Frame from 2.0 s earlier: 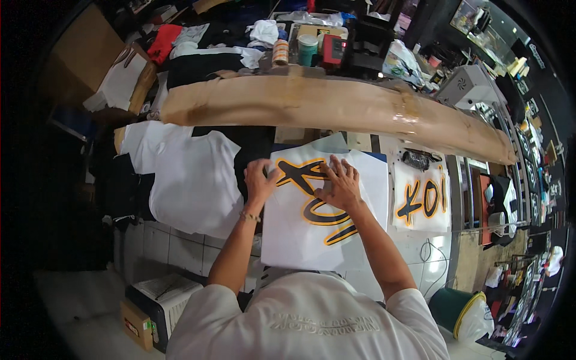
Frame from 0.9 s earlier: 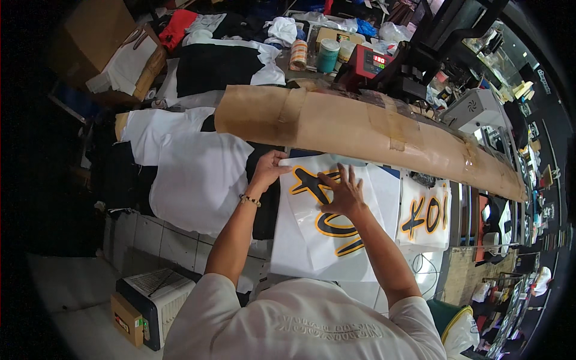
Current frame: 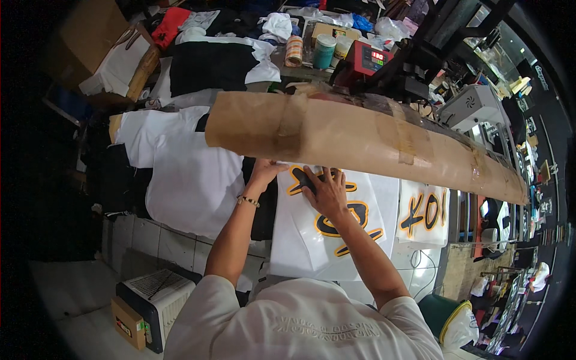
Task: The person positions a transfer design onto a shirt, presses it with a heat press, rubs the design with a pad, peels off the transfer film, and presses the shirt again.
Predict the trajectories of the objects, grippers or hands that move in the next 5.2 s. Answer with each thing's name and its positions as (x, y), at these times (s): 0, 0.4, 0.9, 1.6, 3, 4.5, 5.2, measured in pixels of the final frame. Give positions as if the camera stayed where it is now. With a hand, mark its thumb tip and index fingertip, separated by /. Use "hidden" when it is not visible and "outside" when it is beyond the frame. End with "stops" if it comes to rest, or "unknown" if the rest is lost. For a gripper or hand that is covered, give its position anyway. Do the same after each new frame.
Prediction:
left hand: (287, 166)/(284, 149) (290, 159)/(283, 149) (290, 163)/(284, 154) (283, 163)/(280, 155) (279, 161)/(278, 156) (316, 195)/(312, 172) (329, 199)/(325, 172)
right hand: (304, 186)/(306, 165) (302, 188)/(304, 166) (302, 189)/(309, 170) (301, 190)/(307, 170) (304, 188)/(310, 171) (334, 204)/(342, 183) (351, 217)/(357, 202)

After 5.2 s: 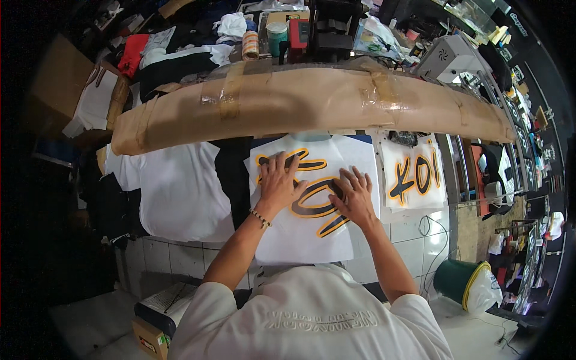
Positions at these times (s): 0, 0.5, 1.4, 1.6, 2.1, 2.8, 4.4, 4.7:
left hand: (305, 181)/(296, 155) (305, 180)/(295, 155) (306, 179)/(295, 154) (305, 180)/(295, 154) (306, 180)/(295, 155) (304, 178)/(295, 157) (121, 116)/(102, 63) unknown
right hand: (332, 196)/(335, 179) (350, 203)/(354, 189) (353, 201)/(354, 187) (353, 200)/(354, 187) (354, 201)/(356, 188) (359, 206)/(360, 198) (360, 202)/(360, 196) (364, 202)/(364, 197)

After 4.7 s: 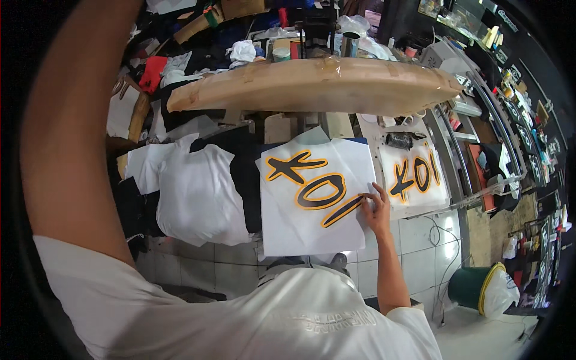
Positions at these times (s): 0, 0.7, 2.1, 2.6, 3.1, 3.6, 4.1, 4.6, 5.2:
heat press upper platen with lever handle: (317, 85) (317, 85) (317, 85) (329, 142) (339, 211) (328, 202) (320, 194) (320, 192) (322, 189)
right hand: (364, 199)/(364, 194) (328, 215)/(328, 207) (297, 232)/(295, 226) (362, 237)/(363, 231) (440, 225)/(447, 213) (311, 290)/(311, 264) (313, 280)/(315, 258) (307, 282)/(322, 260) (308, 281)/(323, 261)

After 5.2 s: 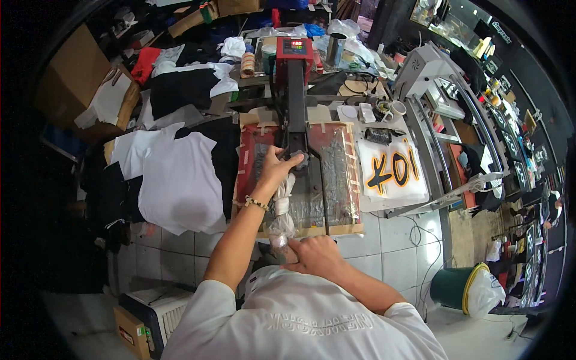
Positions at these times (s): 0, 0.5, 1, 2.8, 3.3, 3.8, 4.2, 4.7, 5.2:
heat press upper platen with lever handle: (299, 175) (299, 177) (298, 175) hidden hidden hidden (308, 70) stops
dark grey rubbing pad: (378, 136) (378, 136) (378, 136) (378, 136) (378, 136) (378, 136) (378, 136) (373, 135) (321, 184)
left hand: (302, 154)/(285, 150) (301, 154)/(285, 152) (302, 153)/(286, 150) (301, 186)/(289, 160) (286, 159)/(273, 138) (274, 191)/(275, 186) (282, 249)/(279, 245) (306, 256)/(300, 251) (323, 197)/(300, 166)

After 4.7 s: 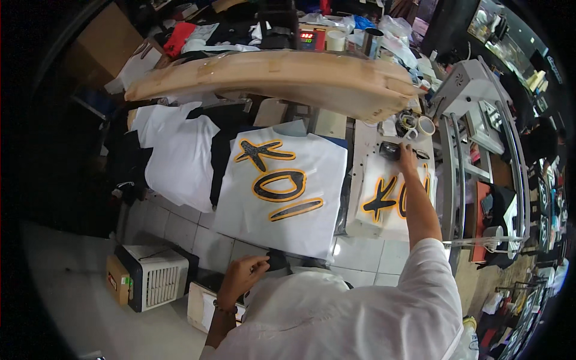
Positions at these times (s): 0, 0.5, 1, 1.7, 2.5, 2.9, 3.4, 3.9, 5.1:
dark grey rubbing pad: (391, 150) (289, 202) (262, 166) (279, 191) (312, 200) (269, 184) (279, 142) (285, 145) (321, 195)
left hand: (267, 264)/(265, 257) (300, 211)/(281, 174) (270, 176)/(261, 151) (280, 195)/(276, 172) (313, 211)/(316, 193) (275, 193)/(273, 171) (291, 154)/(282, 133) (298, 157)/(290, 135) (320, 207)/(323, 185)
right hand: (399, 158)/(400, 143) (294, 221)/(303, 194) (323, 204)/(330, 192) (336, 200)/(347, 186) (341, 197)/(345, 187) (333, 196)/(345, 190) (333, 197)/(346, 189) (334, 196)/(344, 188) (342, 196)/(342, 193)

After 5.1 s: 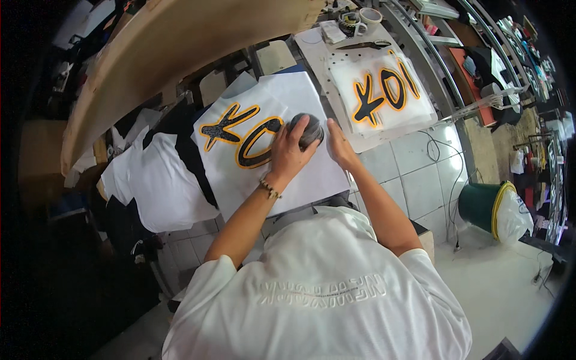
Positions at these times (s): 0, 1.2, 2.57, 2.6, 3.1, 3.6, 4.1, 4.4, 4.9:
dark grey rubbing pad: (307, 130) (244, 115) (265, 142) (245, 136) (205, 138) (197, 124) (232, 110) (221, 98) (282, 139)
left hand: (314, 143)/(303, 120) (260, 120)/(240, 103) (270, 139)/(254, 123) (253, 135)/(234, 121) (219, 139)/(195, 131) (212, 123)/(187, 115) (242, 113)/(219, 100) (240, 101)/(217, 88) (286, 146)/(270, 125)
right hand: (329, 120)/(328, 119) (318, 126)/(325, 120) (323, 130)/(332, 123) (322, 130)/(330, 122) (324, 129)/(329, 121) (326, 128)/(330, 121) stops

